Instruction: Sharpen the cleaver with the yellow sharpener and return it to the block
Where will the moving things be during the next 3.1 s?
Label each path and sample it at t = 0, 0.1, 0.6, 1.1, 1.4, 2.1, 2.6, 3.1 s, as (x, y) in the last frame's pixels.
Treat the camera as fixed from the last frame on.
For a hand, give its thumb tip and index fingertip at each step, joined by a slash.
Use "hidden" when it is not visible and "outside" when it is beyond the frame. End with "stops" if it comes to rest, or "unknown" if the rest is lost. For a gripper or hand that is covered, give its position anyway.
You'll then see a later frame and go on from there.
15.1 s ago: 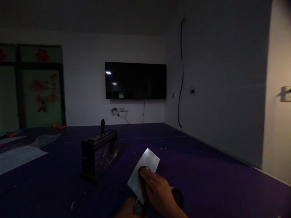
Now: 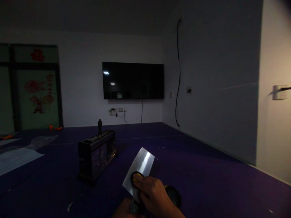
steel cleaver: (138, 173) (138, 175) (140, 178) (141, 179) (140, 178) (134, 174) (129, 171) (130, 171)
round yellow and black sharpening pad: (138, 179) (140, 176) (146, 165) (152, 159) (152, 159) (145, 167) (134, 184) (135, 182)
right hand: (145, 194)/(130, 184) (146, 189)/(133, 178) (152, 174)/(141, 165) (158, 168)/(149, 158) (157, 168)/(149, 158) (152, 178)/(141, 166) (139, 196)/(128, 196) (143, 196)/(128, 190)

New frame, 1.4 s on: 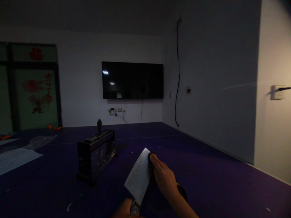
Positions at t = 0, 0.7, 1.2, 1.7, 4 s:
steel cleaver: (139, 178) (134, 174) (129, 171) (130, 171) (138, 172)
round yellow and black sharpening pad: (152, 159) (145, 166) (134, 183) (134, 182) hidden
right hand: (157, 168)/(149, 157) (152, 178)/(141, 166) (139, 196)/(128, 196) (142, 196)/(128, 190) unknown

